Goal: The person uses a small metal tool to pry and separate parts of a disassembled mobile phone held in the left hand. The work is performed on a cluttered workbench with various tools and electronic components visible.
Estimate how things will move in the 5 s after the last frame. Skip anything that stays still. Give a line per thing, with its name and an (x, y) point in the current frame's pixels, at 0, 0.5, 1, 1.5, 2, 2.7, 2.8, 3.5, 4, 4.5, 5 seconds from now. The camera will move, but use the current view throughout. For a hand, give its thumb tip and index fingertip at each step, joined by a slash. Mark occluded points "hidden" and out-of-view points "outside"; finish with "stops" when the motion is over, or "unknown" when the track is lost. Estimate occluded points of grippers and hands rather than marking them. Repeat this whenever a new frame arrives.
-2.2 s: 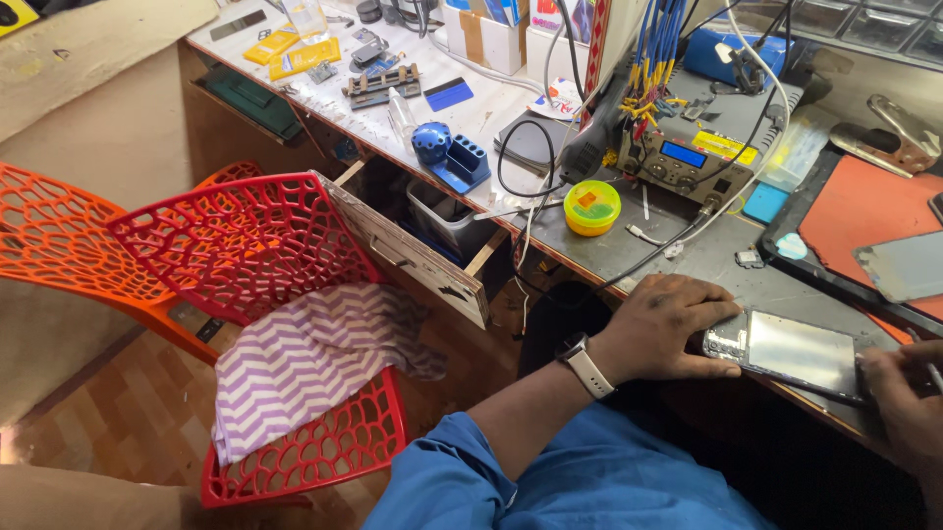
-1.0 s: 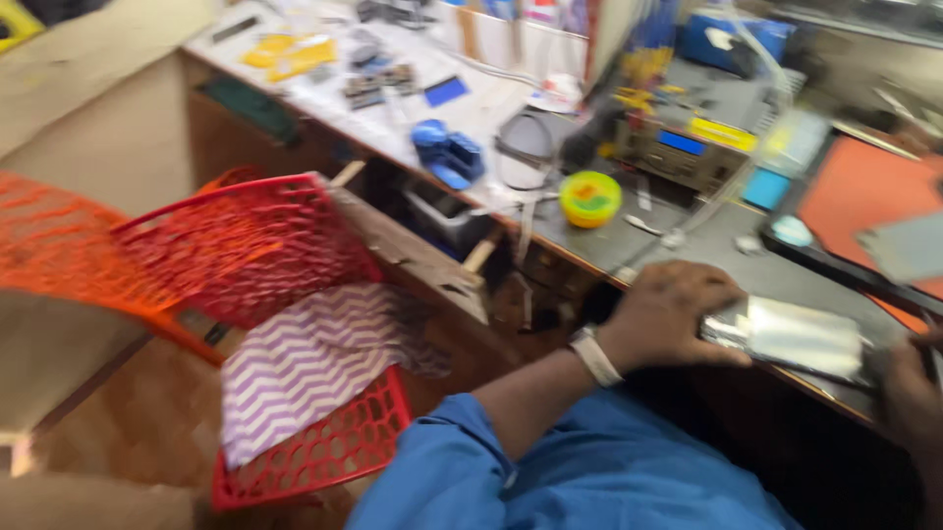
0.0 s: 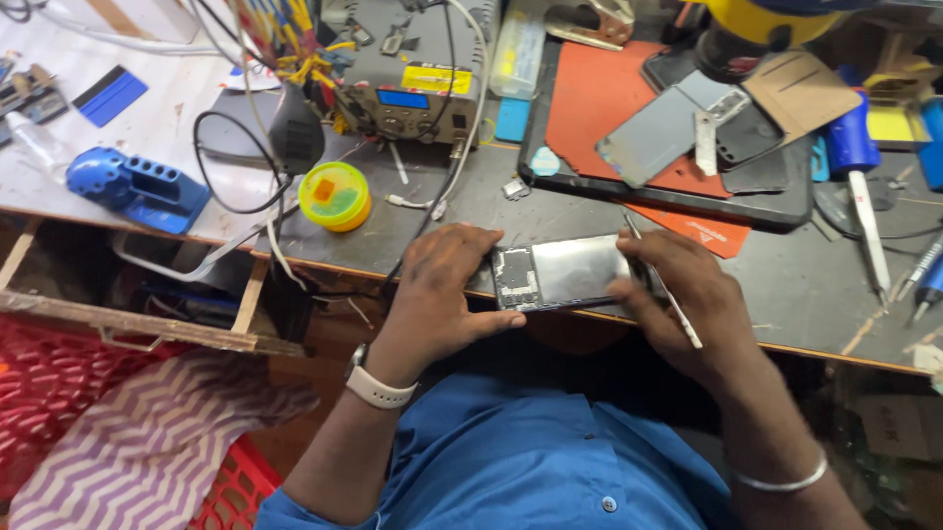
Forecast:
disassembled mobile phone: (567, 272) (562, 274) (577, 250) (559, 245) (530, 292) (536, 256) (535, 255) (534, 248) stops
thin metal pry tool: (663, 284) (627, 267) (645, 257) (644, 256) (655, 265) (669, 309) (667, 310) (659, 305) (631, 272) (644, 274) (661, 268)
left hand: (520, 324)/(499, 232) (512, 318)/(497, 232) (518, 305)/(470, 234) (534, 224)/(531, 202) (553, 251)/(532, 236) (561, 305)/(529, 215) (551, 304)/(518, 222) (546, 295)/(518, 222) (544, 294)/(516, 223) (544, 292)/(512, 221) (315, 303)/(134, 314)
right hand: (618, 290)/(626, 245) (584, 320)/(594, 247) (591, 302)/(620, 236) (591, 270)/(615, 231) (625, 248)/(633, 236) (636, 285)/(652, 286) (635, 287)/(651, 293) (631, 287)/(645, 291) (605, 256)/(620, 258) (608, 249)/(615, 262) (625, 248)/(629, 255)

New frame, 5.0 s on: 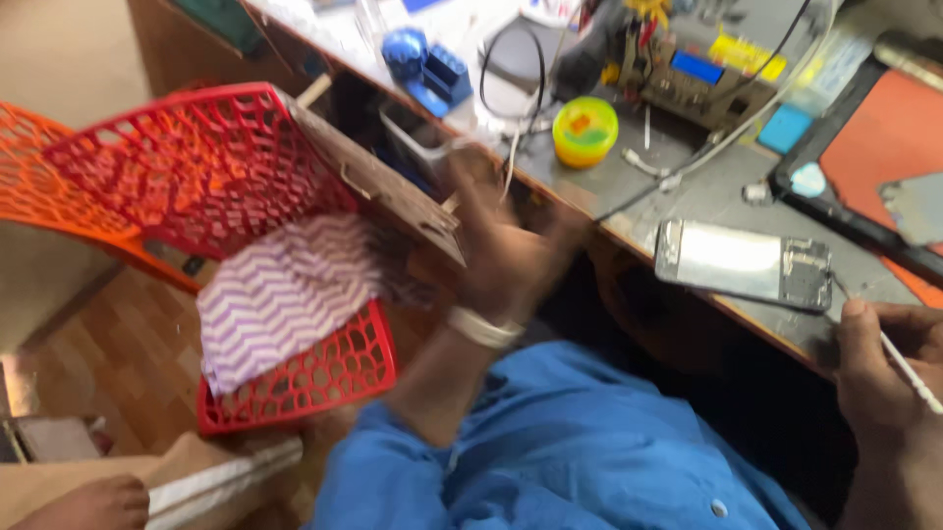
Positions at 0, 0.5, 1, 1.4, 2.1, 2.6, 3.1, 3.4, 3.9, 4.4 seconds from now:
disassembled mobile phone: (743, 265) (743, 265) (760, 267) (755, 277) (757, 275) (759, 277) (761, 277) (763, 276) (764, 274) (767, 299)
thin metal pry tool: (893, 352) (867, 287) (884, 339) (905, 401) (890, 380) (882, 384) (887, 385) (897, 357) (898, 350) (920, 373)
left hand: (570, 211)/(456, 155) (482, 236)/(421, 206) (751, 304)/(757, 238) (768, 325)/(790, 245) (775, 324)/(791, 244) (775, 324)/(790, 244) (776, 324)/(792, 243) (777, 324)/(788, 243) (780, 321)/(789, 241) (779, 344)/(803, 261)
right hand: (858, 312)/(854, 323) (871, 304)/(858, 301) unknown

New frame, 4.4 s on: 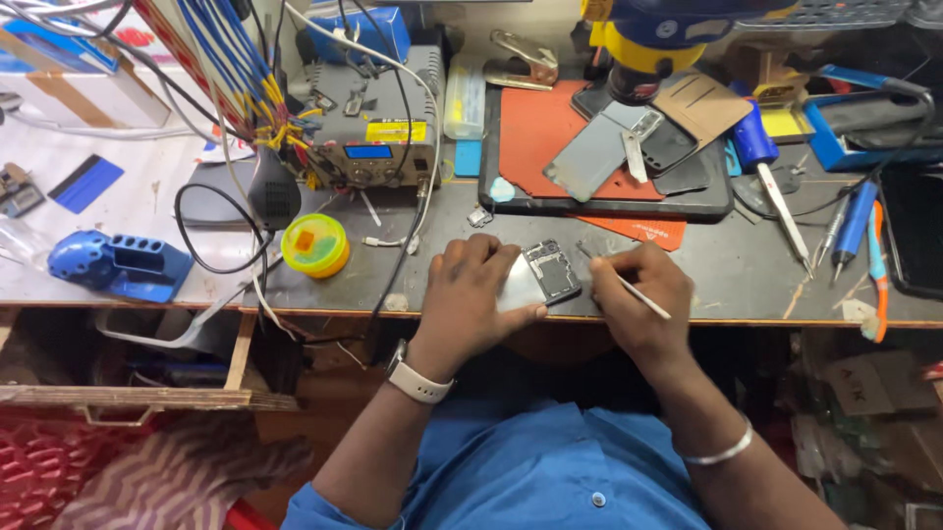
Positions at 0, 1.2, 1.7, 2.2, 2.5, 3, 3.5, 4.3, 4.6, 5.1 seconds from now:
thin metal pry tool: (623, 281) (597, 300) (603, 320) (606, 320) (600, 298) (593, 287) (595, 267) stops
right hand: (594, 264)/(606, 273) (571, 276)/(582, 278) (580, 297)/(590, 299) (584, 296)/(591, 294) (573, 277)/(583, 281) (567, 264)/(575, 263) (564, 246)/(572, 250) (556, 254)/(564, 255) (549, 255)/(556, 255) (554, 246)/(565, 255)

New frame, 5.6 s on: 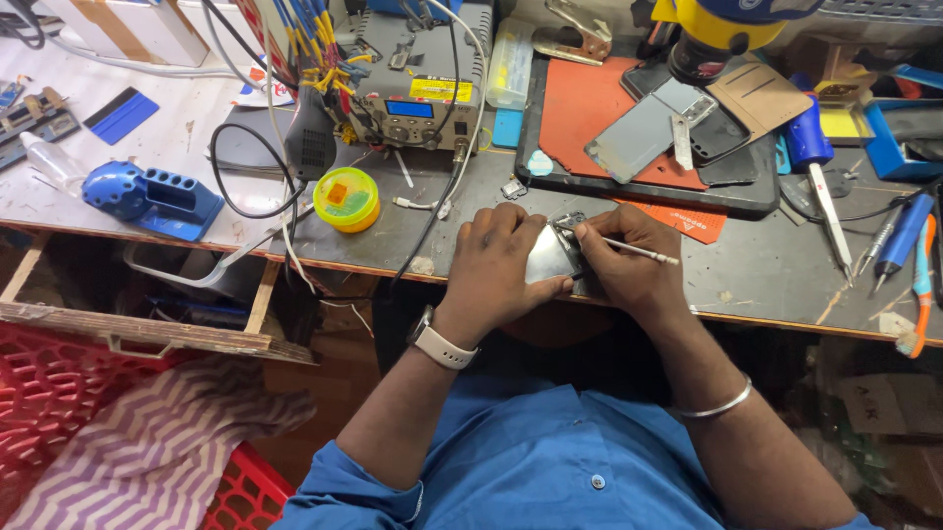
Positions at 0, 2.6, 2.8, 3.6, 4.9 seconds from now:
thin metal pry tool: (619, 244) hidden hidden (712, 264) (642, 313)
left hand: (565, 292)/(541, 222) (196, 375)/(138, 360) (346, 346)/(312, 308) (576, 292)/(549, 217) (575, 289)/(554, 219)

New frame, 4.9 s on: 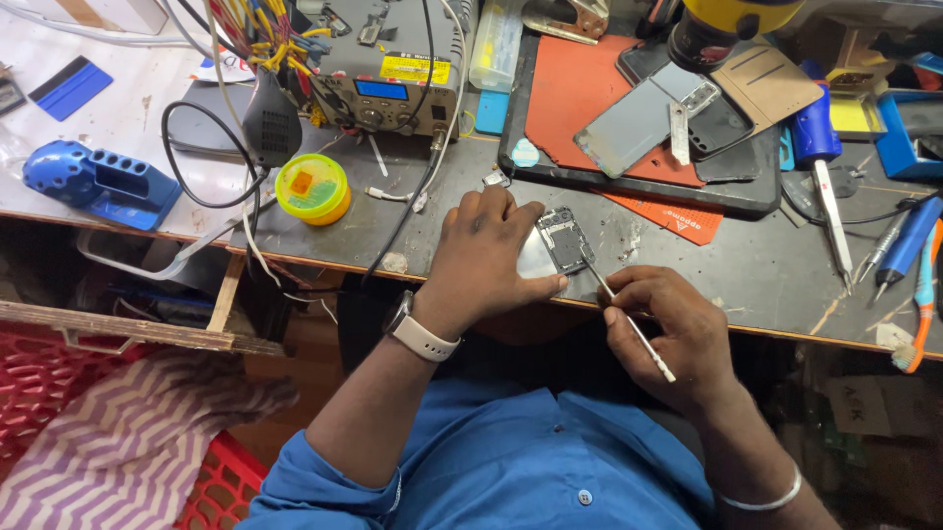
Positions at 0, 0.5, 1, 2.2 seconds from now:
thin metal pry tool: (628, 318) (635, 316) (633, 305) (625, 298)
right hand: (609, 313)/(619, 308) (618, 301)/(636, 310) (618, 292)/(634, 302) (613, 286)/(629, 297)

